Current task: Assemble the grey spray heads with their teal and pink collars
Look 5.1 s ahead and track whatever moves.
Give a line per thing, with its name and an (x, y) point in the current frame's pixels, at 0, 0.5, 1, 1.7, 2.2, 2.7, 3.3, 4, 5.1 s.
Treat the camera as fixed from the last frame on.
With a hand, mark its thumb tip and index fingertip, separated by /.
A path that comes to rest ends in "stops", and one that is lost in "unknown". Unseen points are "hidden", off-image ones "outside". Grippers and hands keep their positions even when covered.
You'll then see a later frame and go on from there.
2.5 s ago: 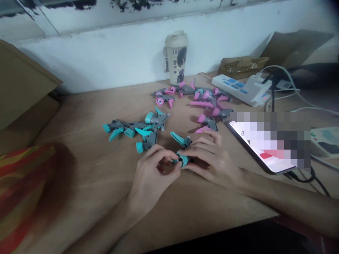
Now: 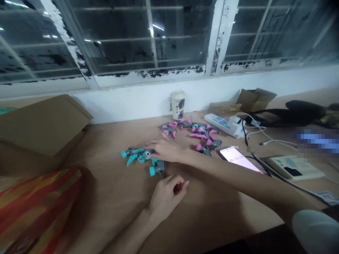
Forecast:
grey spray head with teal collar: (198, 128) (198, 128) (198, 123) (207, 183) (202, 196) (199, 191) (198, 186) (198, 180) (198, 186)
left hand: (185, 183)/(183, 192) (185, 183)/(182, 192) (184, 184)/(182, 192) (191, 184)/(192, 179) (193, 195)/(191, 190) (188, 193)/(190, 185) (185, 184)/(187, 187) (182, 174)/(184, 180) (189, 185)/(189, 182)

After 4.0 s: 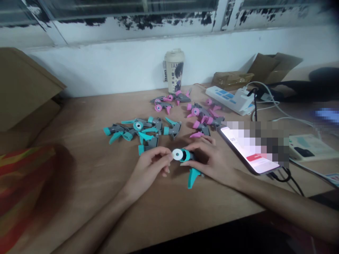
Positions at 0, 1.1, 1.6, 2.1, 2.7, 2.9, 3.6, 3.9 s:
grey spray head with teal collar: (190, 161) (189, 167) (191, 166) (190, 165) (190, 165) (182, 158) hidden hidden
pile of teal and grey spray heads: (136, 133) (136, 133) (136, 133) (136, 133) (136, 133) (136, 133) (142, 135) (127, 137)
left hand: (170, 155)/(172, 161) (178, 167)/(178, 164) (178, 165)/(178, 166) (179, 165)/(178, 173) (183, 166)/(182, 163) (174, 163)/(177, 157) (130, 125)/(119, 117) (118, 122)/(108, 116)
right hand: (185, 164)/(186, 153) (184, 172)/(180, 158) (184, 172)/(180, 157) (184, 171)/(180, 157) (184, 170)/(180, 157) (178, 158)/(174, 146) (148, 153)/(154, 121) (129, 158)/(134, 125)

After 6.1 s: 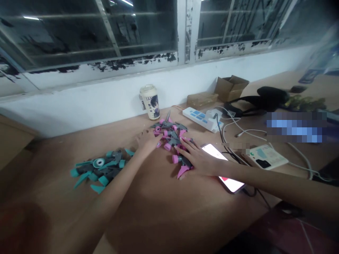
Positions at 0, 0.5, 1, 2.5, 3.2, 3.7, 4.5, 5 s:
grey spray head with pink collar: (183, 164) (180, 156) (177, 182) (167, 191) (169, 188) (169, 183) (171, 184) (173, 185)
left hand: (162, 134)/(155, 131) (165, 153)/(166, 149) (165, 181)/(169, 169) (157, 190)/(160, 179) (158, 184)/(158, 185) (153, 182)/(153, 186) (160, 184)/(157, 186) (162, 188)/(163, 186)
right hand: (183, 180)/(176, 147) (177, 162)/(173, 148) (183, 185)/(177, 181) (166, 186)/(159, 184) (168, 183)/(160, 178) (170, 180)/(165, 175) (168, 186)/(164, 180) (169, 187)/(165, 181)

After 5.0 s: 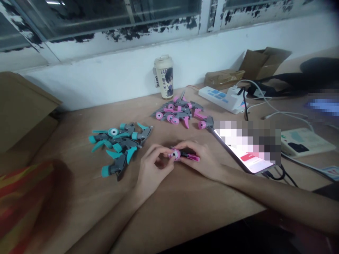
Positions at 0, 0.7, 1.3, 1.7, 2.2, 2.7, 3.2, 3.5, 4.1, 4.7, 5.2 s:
grey spray head with pink collar: (183, 155) (182, 154) (183, 155) (180, 155) (156, 145) (121, 146) stops
grey spray head with pink collar: (206, 122) (206, 122) (206, 122) (206, 122) (206, 122) (204, 123) (184, 133) (173, 143) (168, 155) (172, 157) (171, 160)
left hand: (171, 158)/(173, 156) (171, 158)/(172, 157) (172, 157)/(172, 157) (171, 153)/(171, 154) (150, 144)/(144, 137) (105, 145)/(95, 138) (159, 160)/(161, 152) (168, 162)/(169, 154) (160, 158)/(162, 154) (168, 165)/(167, 157) (170, 166)/(168, 160)
right hand: (179, 158)/(175, 151) (178, 158)/(176, 151) (178, 156)/(177, 153) (176, 161)/(173, 151) (184, 168)/(177, 136) (198, 128)/(198, 116) (178, 138)/(180, 128) (165, 151)/(168, 142) (165, 166)/(163, 155) (167, 170)/(165, 158) (166, 176)/(164, 162)

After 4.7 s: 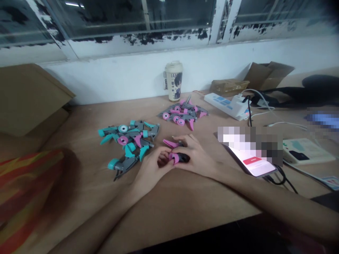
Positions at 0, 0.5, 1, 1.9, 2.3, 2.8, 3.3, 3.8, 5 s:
grey spray head with pink collar: (177, 154) (177, 157) (177, 157) (178, 158) (179, 157) (181, 158) (188, 157) (193, 153) (191, 153)
left hand: (173, 161)/(173, 154) (176, 162)/(174, 156) (174, 163)/(176, 154) (174, 164)/(176, 158) (174, 163)/(177, 157) (177, 163)/(176, 158) (181, 161)/(180, 171) (183, 155)/(182, 161) (185, 158)/(186, 158)
right hand: (172, 166)/(171, 154) (171, 171)/(169, 158) (172, 169)/(172, 161) (172, 168)/(170, 158) (174, 166)/(173, 158) (178, 166)/(177, 159) (184, 164)/(186, 161) (188, 163)/(188, 152) (187, 163)/(185, 153)

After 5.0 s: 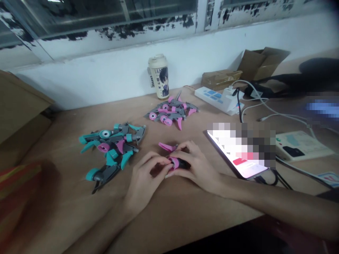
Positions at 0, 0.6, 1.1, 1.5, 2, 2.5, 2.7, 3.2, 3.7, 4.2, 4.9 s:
grey spray head with pink collar: (176, 159) (176, 160) (177, 161) (176, 161) (103, 143) (102, 146) stops
grey spray head with pink collar: hidden hidden hidden hidden (175, 120) (175, 120) (175, 120) (174, 118) (175, 157) (174, 162) (173, 161)
left hand: (169, 165)/(170, 165) (169, 167)/(172, 167) (169, 166)/(169, 168) (176, 170)/(173, 161) (102, 141)/(99, 137) (100, 147)/(95, 141) (130, 132)/(128, 125) (172, 122)/(168, 117) (171, 152)/(170, 162) (174, 167)/(176, 161) (175, 163)/(175, 168)
right hand: (171, 171)/(169, 159) (170, 174)/(169, 161) (169, 175)/(170, 161) (171, 172)/(172, 160) (166, 179)/(171, 152) (168, 177)/(174, 156) (168, 178)/(174, 157) (167, 175)/(174, 155) (170, 171)/(174, 141) (173, 169)/(167, 155) (172, 165)/(173, 160)

